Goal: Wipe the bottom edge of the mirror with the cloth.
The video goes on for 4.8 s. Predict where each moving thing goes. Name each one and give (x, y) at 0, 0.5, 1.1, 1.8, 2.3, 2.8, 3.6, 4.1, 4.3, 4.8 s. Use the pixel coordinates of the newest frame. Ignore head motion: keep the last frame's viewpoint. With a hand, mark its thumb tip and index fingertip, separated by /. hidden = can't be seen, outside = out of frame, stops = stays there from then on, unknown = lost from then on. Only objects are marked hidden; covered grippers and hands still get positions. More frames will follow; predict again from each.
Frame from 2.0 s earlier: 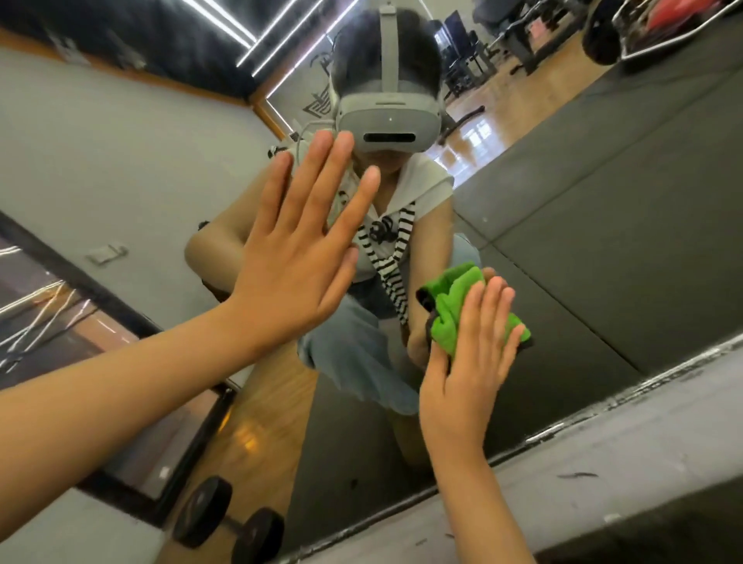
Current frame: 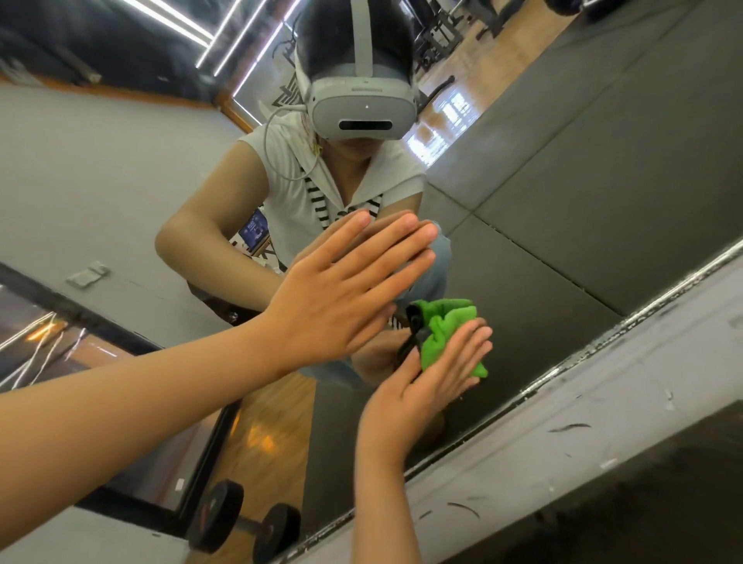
green cloth with black trim: (450, 341) (523, 276) (541, 230) (522, 267) (533, 166) (476, 171) outside (536, 68) (568, 194) (613, 273)
left hand: (397, 285)/(423, 230) (456, 180)/(483, 97) (490, 242)/(541, 181) (503, 304)/(539, 267) (515, 205)/(565, 152) (446, 203)/(502, 173) outside (530, 128)/(570, 63) (534, 225)/(590, 194) (581, 308)/(619, 278)
right hand: (456, 266)/(513, 240) (485, 291)/(545, 261) (472, 242)/(546, 191) (551, 316)/(598, 292) (553, 291)/(605, 275) (552, 290)/(609, 277) (558, 284)/(609, 273) (570, 292)/(609, 268) (569, 297)/(626, 269) (719, 343)/outside

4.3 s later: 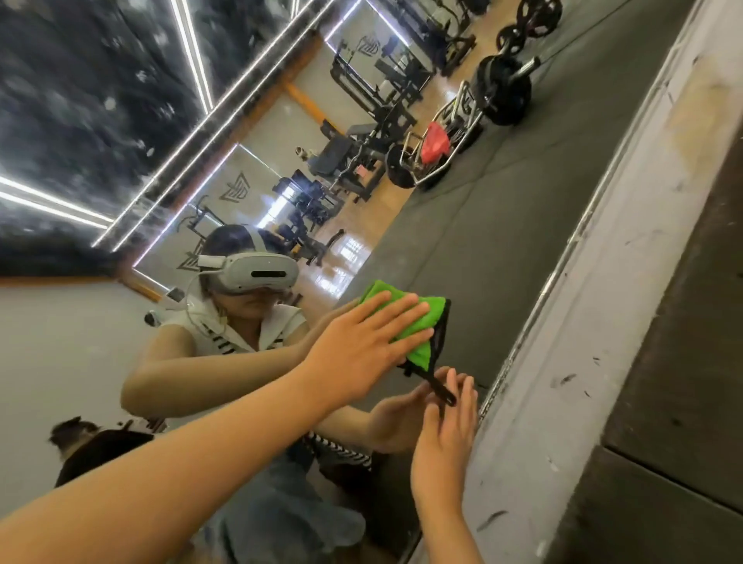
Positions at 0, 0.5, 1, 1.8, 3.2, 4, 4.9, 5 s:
green cloth with black trim: (406, 326) (460, 371) (456, 367) (502, 304) (412, 252) (384, 148) (348, 129) (399, 102)
left hand: (392, 351)/(419, 323) (448, 404)/(467, 374) (429, 377)/(433, 322) (390, 323)/(386, 261) (347, 276)/(323, 224) (335, 267)/(284, 224) stops
right hand: (435, 398)/(461, 368) (528, 406)/(539, 373) (431, 367)/(457, 335) (475, 303)/(506, 281) (393, 259)/(412, 220) (363, 162)/(367, 115) (332, 154)/(322, 103) (374, 119)/(382, 71)

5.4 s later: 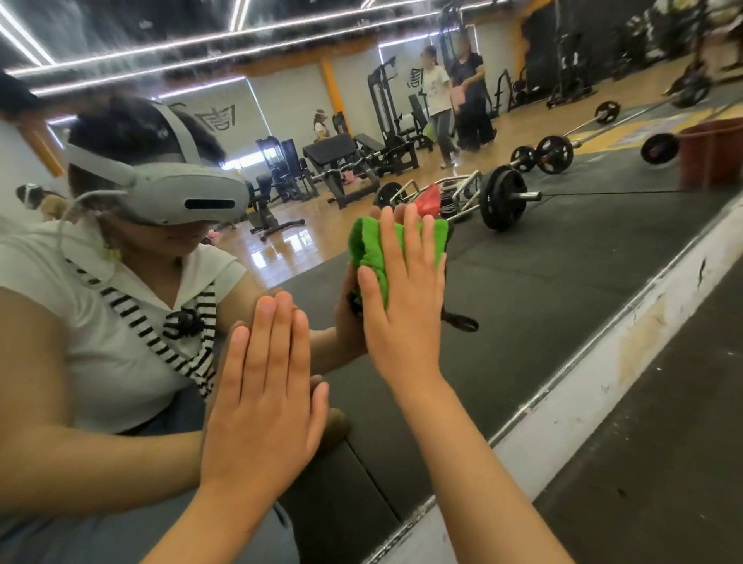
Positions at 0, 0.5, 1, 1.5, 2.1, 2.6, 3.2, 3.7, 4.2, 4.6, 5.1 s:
green cloth with black trim: (402, 254) (415, 300) (434, 368) (459, 420) (498, 407) (508, 321) (480, 246) (426, 194) (403, 162) (371, 174) (382, 208)
left hand: (318, 369)/(285, 298) (318, 371)/(287, 298) (320, 368)/(289, 299) (321, 370)/(291, 300) (323, 369)/(290, 299) (330, 368)/(288, 298) (316, 281)/(296, 194) (308, 253)/(283, 158) stops
right hand: (367, 262)/(396, 208) (382, 304)/(422, 263) (412, 369)/(448, 338) (453, 410)/(481, 398) (488, 398)/(513, 393) (497, 312)/(522, 304) (460, 243)/(494, 217) (397, 192)/(426, 144) (373, 163)/(384, 104) (329, 173)/(339, 115) (342, 210)/(357, 154)

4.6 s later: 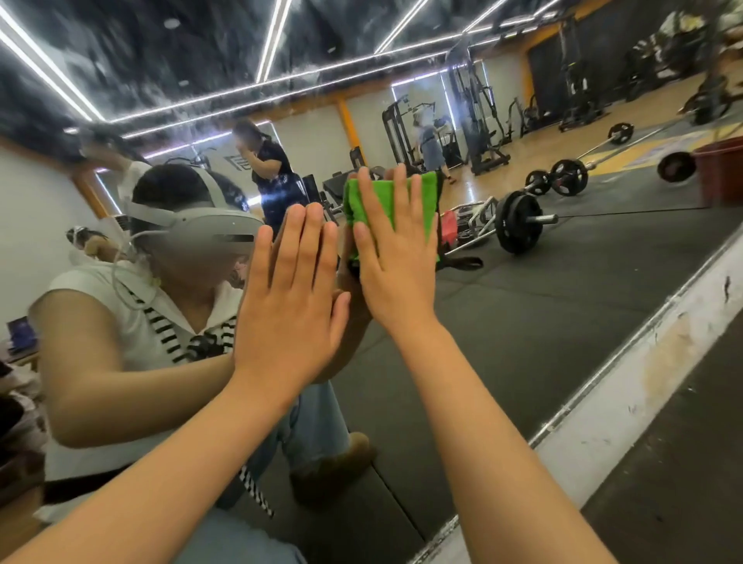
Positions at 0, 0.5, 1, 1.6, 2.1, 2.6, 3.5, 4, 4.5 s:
green cloth with black trim: (394, 216) (403, 244) (448, 292) (499, 343) (524, 403) (546, 405) (458, 192) (507, 185) (531, 176)
left hand: (345, 281)/(325, 208) (347, 282)/(326, 209) (358, 288)/(335, 214) (376, 298)/(335, 216) (375, 299)/(334, 218) (374, 299)/(335, 219) (367, 300)/(327, 226) (473, 147)/(464, 68) (468, 168)/(445, 100)
right hand: (360, 218)/(366, 172) (371, 246)/(382, 201) (421, 290)/(451, 253) (487, 332)/(511, 313) (517, 390)/(541, 381) (539, 392)/(562, 396) (434, 191)/(451, 153) (481, 177)/(514, 144) (505, 169)/(531, 143)

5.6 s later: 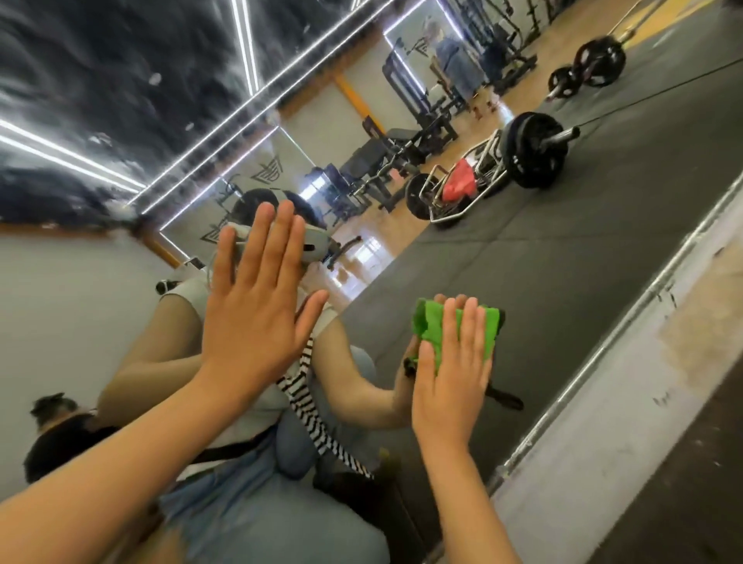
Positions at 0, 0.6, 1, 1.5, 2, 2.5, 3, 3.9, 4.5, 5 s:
green cloth with black trim: (459, 336) (507, 426) (509, 333) (559, 360) (481, 286) (442, 218) (399, 151) (431, 73) (414, 240) (468, 292)
left hand: (322, 281)/(292, 212) (325, 285)/(289, 213) (330, 287)/(292, 214) (328, 289)/(291, 217) (327, 291)/(288, 218) (323, 291)/(287, 220) (318, 272)/(289, 216) (325, 183)/(271, 120) (352, 215)/(307, 153) (381, 225)/(318, 162)
right hand: (427, 341)/(457, 300) (481, 420)/(515, 401) (483, 329)/(517, 306) (547, 353)/(580, 345) (454, 288)/(481, 256) (408, 218)/(438, 177) (370, 164)/(391, 113) (405, 85)/(432, 39) (398, 272)/(392, 221) (444, 317)/(449, 267)

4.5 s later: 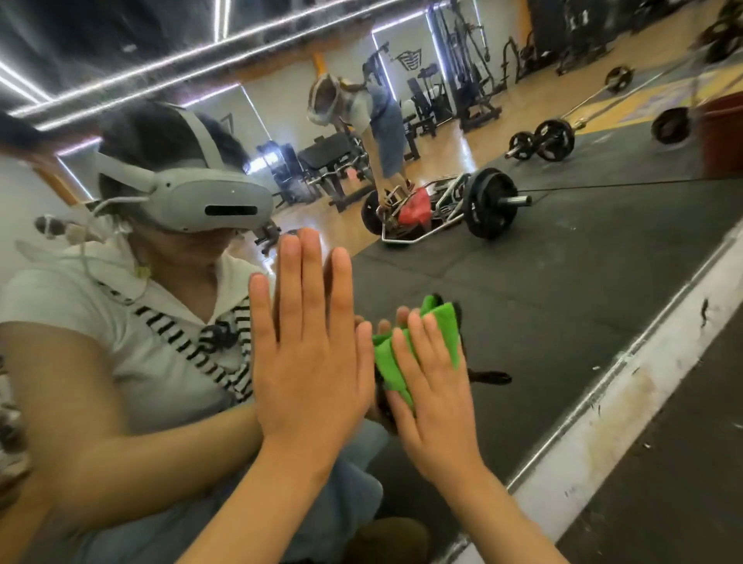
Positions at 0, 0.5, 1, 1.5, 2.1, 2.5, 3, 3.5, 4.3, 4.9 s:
green cloth with black trim: (418, 349) (454, 404) (510, 415) (490, 467) (518, 436) (516, 400) (511, 384) (532, 436) (538, 332) (555, 253)
left hand: (360, 311)/(329, 236) (386, 323)/(339, 247) (417, 386)/(395, 322) (417, 384)/(394, 323) (416, 382)/(391, 321) (413, 381)/(392, 323) (430, 380)/(409, 320) (432, 386)/(421, 327) (435, 386)/(418, 326) (438, 380)/(420, 332)
right hand: (392, 377)/(399, 322) (422, 421)/(441, 373) (487, 419)/(516, 382) (469, 469)/(495, 433) (509, 433)/(536, 415) (497, 405)/(521, 370) (486, 388)/(512, 353) (520, 430)/(550, 419) (527, 318)/(556, 308) (546, 238)/(574, 222)

